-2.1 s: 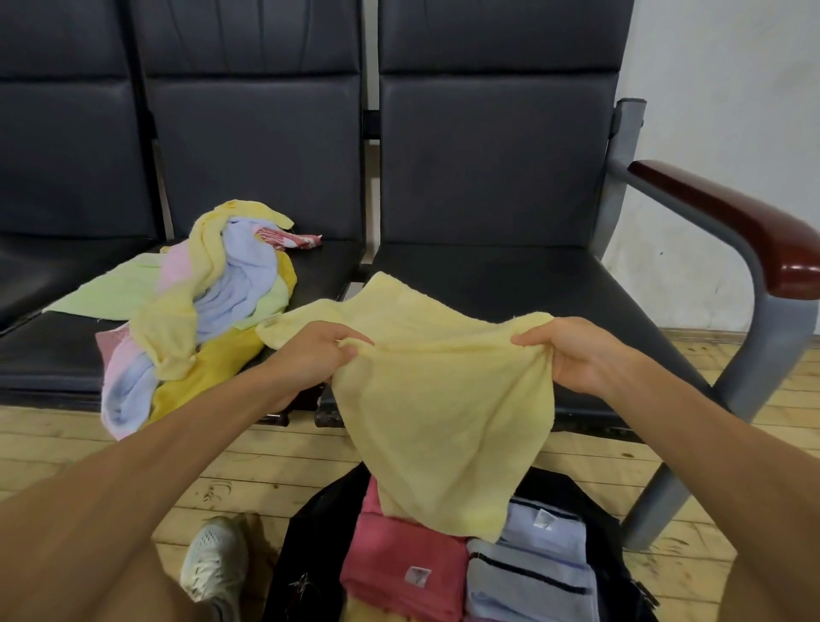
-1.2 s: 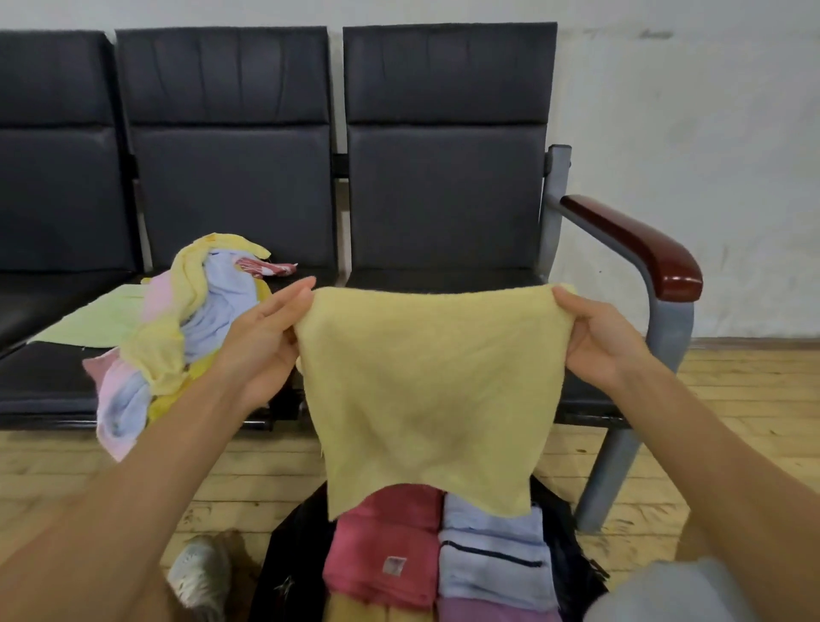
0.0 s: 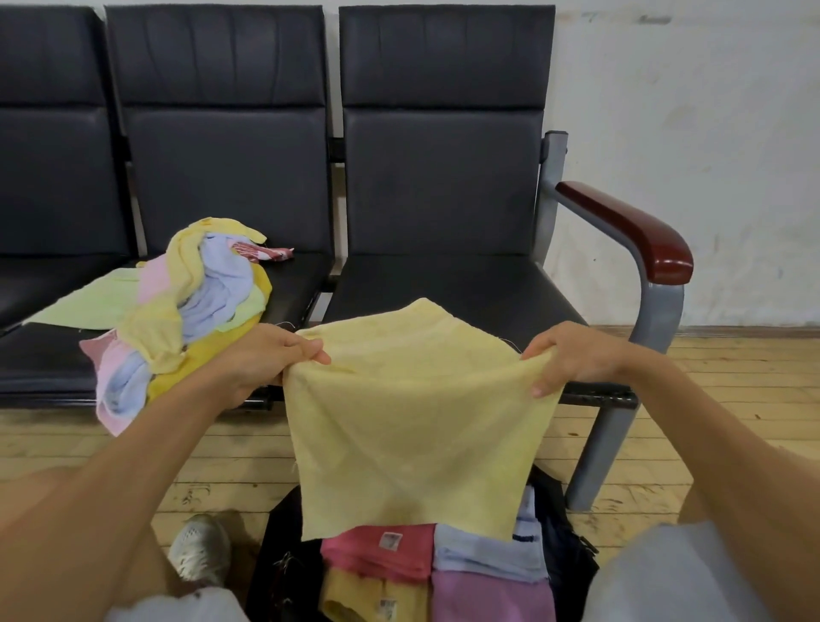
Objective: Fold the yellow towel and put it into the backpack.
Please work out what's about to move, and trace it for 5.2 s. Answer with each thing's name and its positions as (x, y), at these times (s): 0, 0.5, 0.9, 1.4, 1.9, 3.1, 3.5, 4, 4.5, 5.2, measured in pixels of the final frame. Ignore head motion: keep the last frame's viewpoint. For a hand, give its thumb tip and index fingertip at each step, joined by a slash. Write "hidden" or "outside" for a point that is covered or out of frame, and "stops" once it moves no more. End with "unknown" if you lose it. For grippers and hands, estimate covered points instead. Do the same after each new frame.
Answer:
pale yellow towel with tag: (416, 417) (417, 414) (405, 400) (419, 396) (414, 387) (436, 385) (426, 389) (421, 385) (429, 394) (415, 396)
left hand: (324, 340)/(332, 363) (324, 381)/(338, 383) (308, 320)/(319, 327) (300, 311)/(296, 308) (285, 313)/(288, 331) (298, 283)/(307, 290) (295, 286)/(300, 285) (283, 280)/(289, 292) (299, 292)/(305, 284) (280, 296)/(282, 286)
right hand: (528, 393)/(519, 372) (541, 393)/(534, 382) (537, 329)/(529, 330) (540, 315)/(538, 304) (534, 306)/(531, 312) (572, 276)/(560, 282) (573, 280)/(562, 282) (565, 286)/(558, 291) (563, 285)/(559, 291) (545, 300)/(550, 290)

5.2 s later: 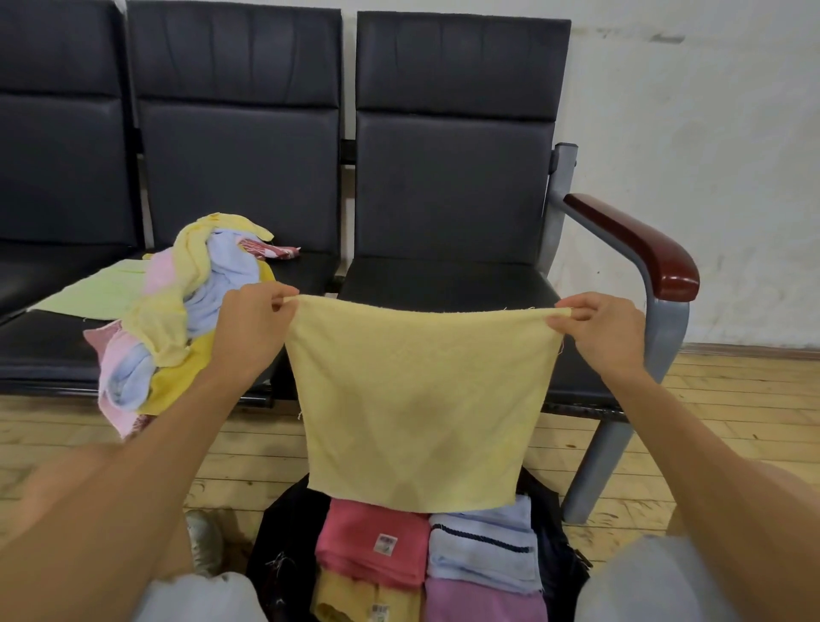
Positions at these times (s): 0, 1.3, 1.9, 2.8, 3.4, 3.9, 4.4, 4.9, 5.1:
pale yellow towel with tag: (419, 401) (440, 362) (448, 375) (441, 353) (446, 349) (443, 355) (428, 354) (459, 359) (469, 366)
left hand: (289, 295)/(291, 285) (333, 255)/(338, 261) (355, 306)/(359, 305) (361, 316)/(374, 310) (344, 322)/(362, 320) (349, 346)/(328, 353) (360, 309)/(345, 313) (456, 302)/(459, 308) (495, 322)/(498, 318)
right hand: (552, 311)/(557, 302) (560, 268)/(543, 272) (539, 301)/(528, 310) (519, 314)/(514, 314) (561, 321)/(553, 326) (545, 350)/(554, 358) (492, 355)/(509, 344) (506, 350)/(501, 351) (513, 344)/(502, 352)

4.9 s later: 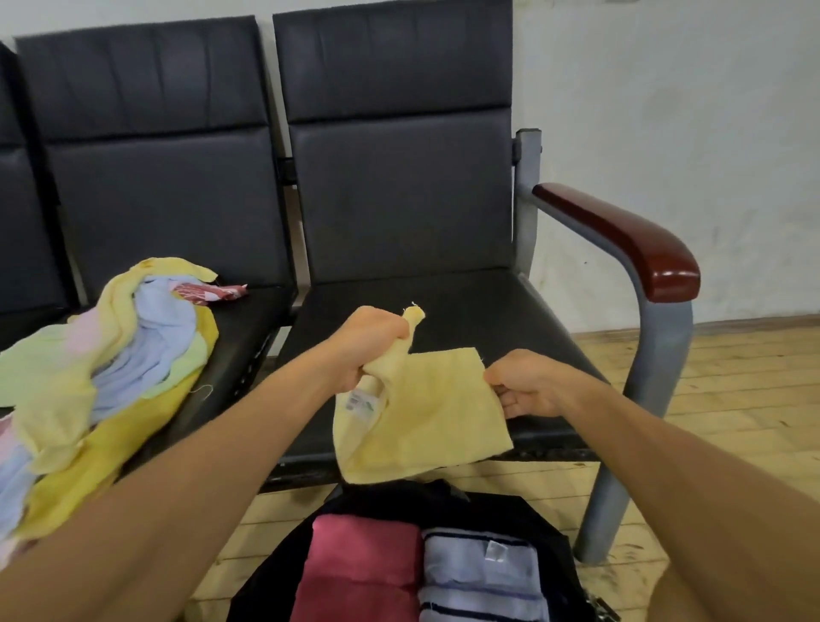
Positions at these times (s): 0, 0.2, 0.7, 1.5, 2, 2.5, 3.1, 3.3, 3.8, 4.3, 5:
pale yellow towel with tag: (420, 408) (433, 415) (429, 411) (416, 405) (405, 394) (382, 402) (377, 581) outside outside outside outside
left hand: (404, 341)/(410, 347) (455, 358)/(459, 352) (372, 386)/(370, 374) (362, 371)/(370, 352) (355, 384)/(352, 361) (313, 367)/(312, 371) (325, 594)/(342, 562) outside outside outside (196, 390)/(215, 392)
right hand: (477, 387)/(474, 385) (486, 378)/(474, 389) (466, 365)/(480, 380) (455, 385)/(450, 353) (444, 368)/(446, 347) (421, 351)/(426, 348) (432, 603)/(426, 583) outside outside outside (255, 403)/(247, 406)

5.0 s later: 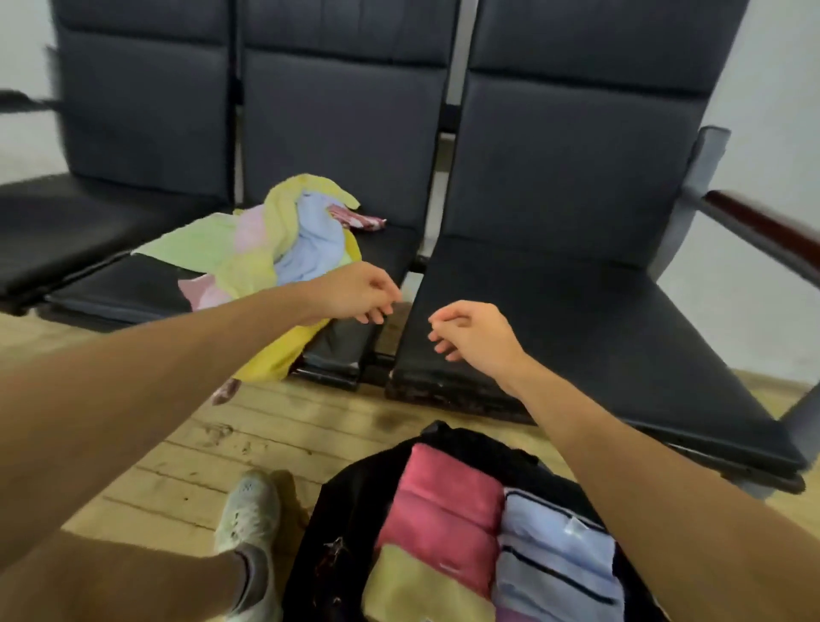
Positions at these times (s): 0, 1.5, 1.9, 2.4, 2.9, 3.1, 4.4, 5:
yellow towel with loose threads: (269, 244) (399, 270) (491, 347) (499, 349) (508, 372) (520, 380) (507, 395) (506, 407)
left hand: (389, 299)/(401, 305) (488, 220)/(501, 223) (574, 289)/(586, 288) (488, 349)/(487, 344) (530, 386)/(533, 387) (509, 386)/(517, 389) (467, 358)/(460, 368) (449, 345)/(440, 351)
right hand: (437, 325)/(430, 325) (512, 228)/(481, 244) (607, 315)/(591, 311) (621, 330)/(617, 304) (535, 370)/(525, 348) (555, 369)/(551, 369) (618, 348)/(613, 339) (589, 378)/(589, 375)

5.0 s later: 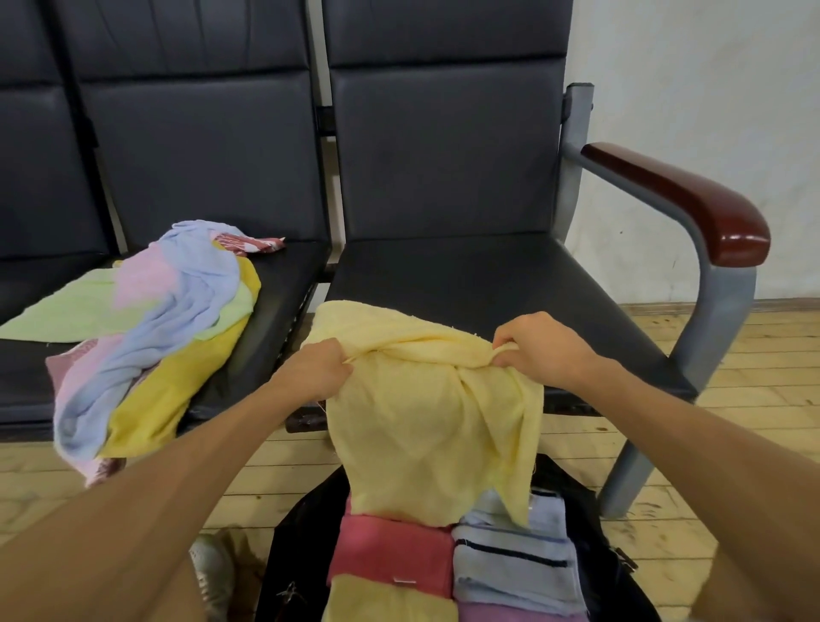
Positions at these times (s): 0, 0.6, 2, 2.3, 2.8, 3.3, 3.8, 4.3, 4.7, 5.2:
yellow towel with loose threads: (429, 404) (417, 376) (422, 431) (446, 415) (425, 421) (432, 433) (446, 442) (435, 418) (429, 429) (430, 433)
left hand: (349, 359)/(343, 368) (320, 247)/(331, 260) (289, 345)/(306, 330) (280, 320)/(287, 300) (252, 306)/(255, 302) (307, 321)/(310, 324) (260, 294)/(267, 297) (258, 288)/(263, 290) (254, 294)/(263, 300) (255, 299)/(267, 299)
right hand: (491, 359)/(492, 356) (577, 251)/(548, 260) (627, 281)/(600, 275) (627, 286)/(608, 274) (574, 308)/(573, 292) (563, 313)/(560, 324) (613, 271)/(606, 271) (610, 272)/(605, 275) (604, 281)/(596, 288) (603, 289)/(588, 293)

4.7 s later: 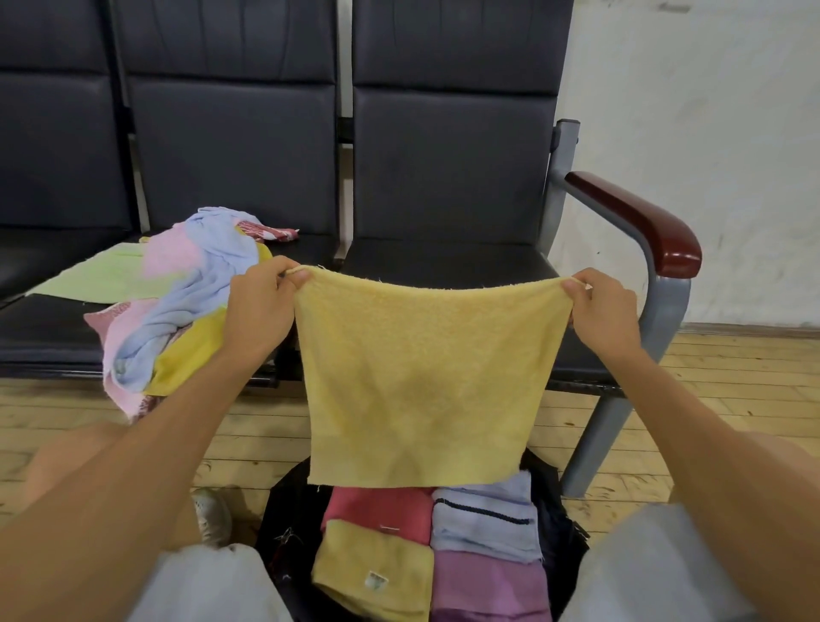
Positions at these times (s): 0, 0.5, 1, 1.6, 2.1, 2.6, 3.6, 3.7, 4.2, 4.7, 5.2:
yellow towel with loose threads: (425, 382) (425, 388) (420, 389) (431, 363) (442, 330) (445, 326) (442, 318) (441, 319) (439, 321) (436, 327) (442, 330)
left hand: (297, 263)/(301, 269) (294, 268)/(301, 270) (299, 281)/(299, 272) (304, 256)/(307, 260) (354, 238)/(359, 238) (346, 265)/(352, 266) (355, 286)/(365, 286) (351, 289)/(359, 288) (347, 316)/(340, 309) (350, 320)/(331, 318) (395, 256)/(381, 249)
right hand: (569, 277)/(563, 283) (569, 284)/(557, 287) (546, 299)/(548, 293) (557, 264)/(563, 264) (541, 238)/(527, 237) (549, 260)/(540, 264) (550, 303)/(540, 299) (554, 309)/(543, 309) (538, 321)/(539, 322) (518, 328)/(531, 324) (508, 324)/(513, 325)

